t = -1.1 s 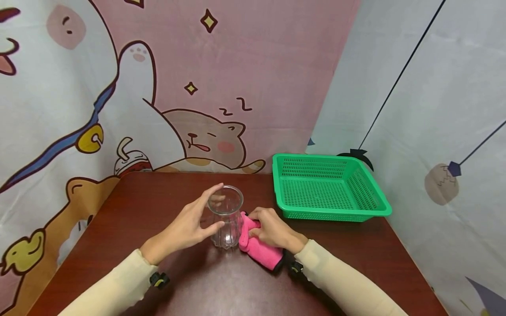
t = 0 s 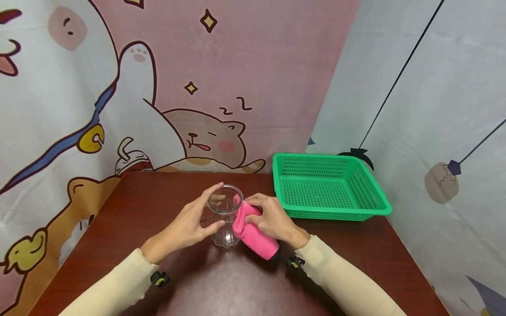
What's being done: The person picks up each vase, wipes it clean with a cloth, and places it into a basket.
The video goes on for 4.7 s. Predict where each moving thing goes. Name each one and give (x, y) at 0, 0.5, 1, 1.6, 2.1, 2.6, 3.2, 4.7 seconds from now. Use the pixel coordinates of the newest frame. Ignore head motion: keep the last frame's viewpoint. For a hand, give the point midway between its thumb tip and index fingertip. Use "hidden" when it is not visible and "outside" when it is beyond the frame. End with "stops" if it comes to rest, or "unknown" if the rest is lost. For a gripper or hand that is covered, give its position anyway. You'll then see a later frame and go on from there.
folded pink cloth: (255, 233) (252, 223) (254, 220) (258, 221) (262, 223) (263, 224) stops
right hand: (247, 213) (248, 203) (249, 199) (253, 201) (258, 203) (259, 204) stops

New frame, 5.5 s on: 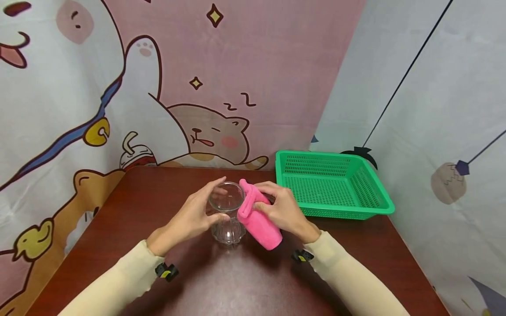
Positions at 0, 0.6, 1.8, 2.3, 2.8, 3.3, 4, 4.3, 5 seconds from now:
folded pink cloth: (258, 218) (254, 219) (260, 239) (261, 243) (262, 243) (261, 242) (257, 233) (255, 228) (254, 222)
right hand: (254, 198) (250, 200) (253, 223) (255, 229) (255, 229) (254, 227) (250, 213) (248, 208) (250, 202)

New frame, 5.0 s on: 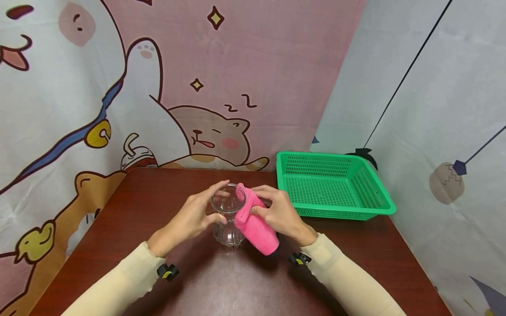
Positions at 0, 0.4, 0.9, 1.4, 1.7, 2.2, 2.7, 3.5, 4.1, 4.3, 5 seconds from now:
folded pink cloth: (255, 223) (256, 222) (255, 223) (253, 227) (253, 231) (256, 234) (260, 241) (262, 244) (262, 243) (262, 241) (258, 234)
right hand: (252, 203) (253, 201) (251, 203) (250, 206) (249, 211) (251, 216) (252, 226) (254, 231) (254, 229) (252, 225) (251, 215)

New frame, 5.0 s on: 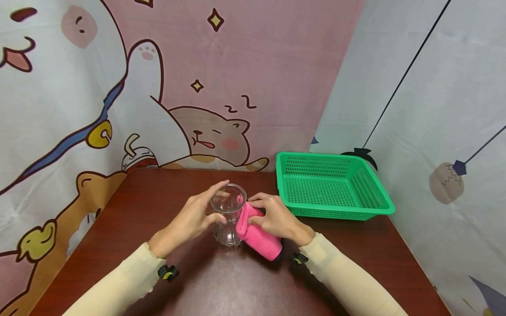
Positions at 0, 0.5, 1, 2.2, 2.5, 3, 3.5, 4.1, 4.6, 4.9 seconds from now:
folded pink cloth: (258, 233) (254, 228) (254, 222) (254, 225) (253, 228) (255, 233) (258, 239) (263, 244) stops
right hand: (250, 215) (249, 208) (252, 201) (252, 204) (249, 207) (250, 212) (254, 220) (258, 230) stops

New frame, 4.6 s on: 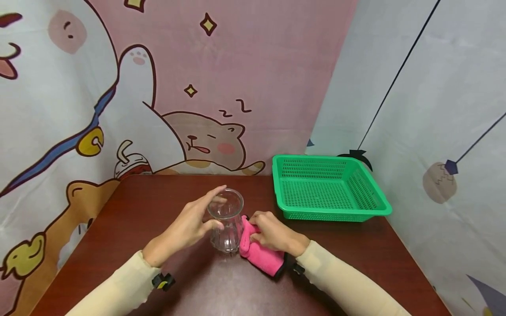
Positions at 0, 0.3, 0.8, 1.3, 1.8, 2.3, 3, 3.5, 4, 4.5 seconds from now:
folded pink cloth: (261, 250) (260, 250) (259, 245) (255, 237) (253, 234) (252, 229) (252, 233) (255, 239) (260, 245) (261, 248)
right hand: (254, 237) (253, 236) (251, 226) (246, 216) (246, 213) (248, 209) (247, 211) (248, 219) (254, 230) (258, 235)

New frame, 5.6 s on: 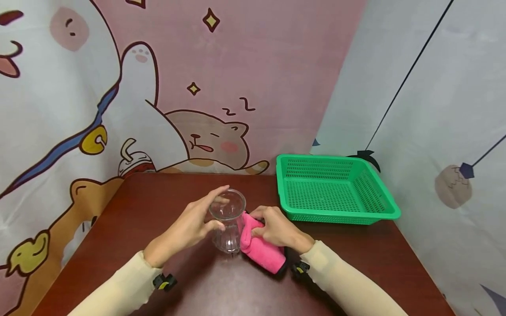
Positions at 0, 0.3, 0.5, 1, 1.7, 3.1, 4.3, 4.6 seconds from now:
folded pink cloth: (262, 248) (260, 242) (258, 239) (254, 234) (256, 227) (268, 228) (268, 233) (268, 234)
right hand: (253, 229) (251, 222) (249, 218) (249, 212) (252, 204) (265, 206) (265, 210) (264, 211)

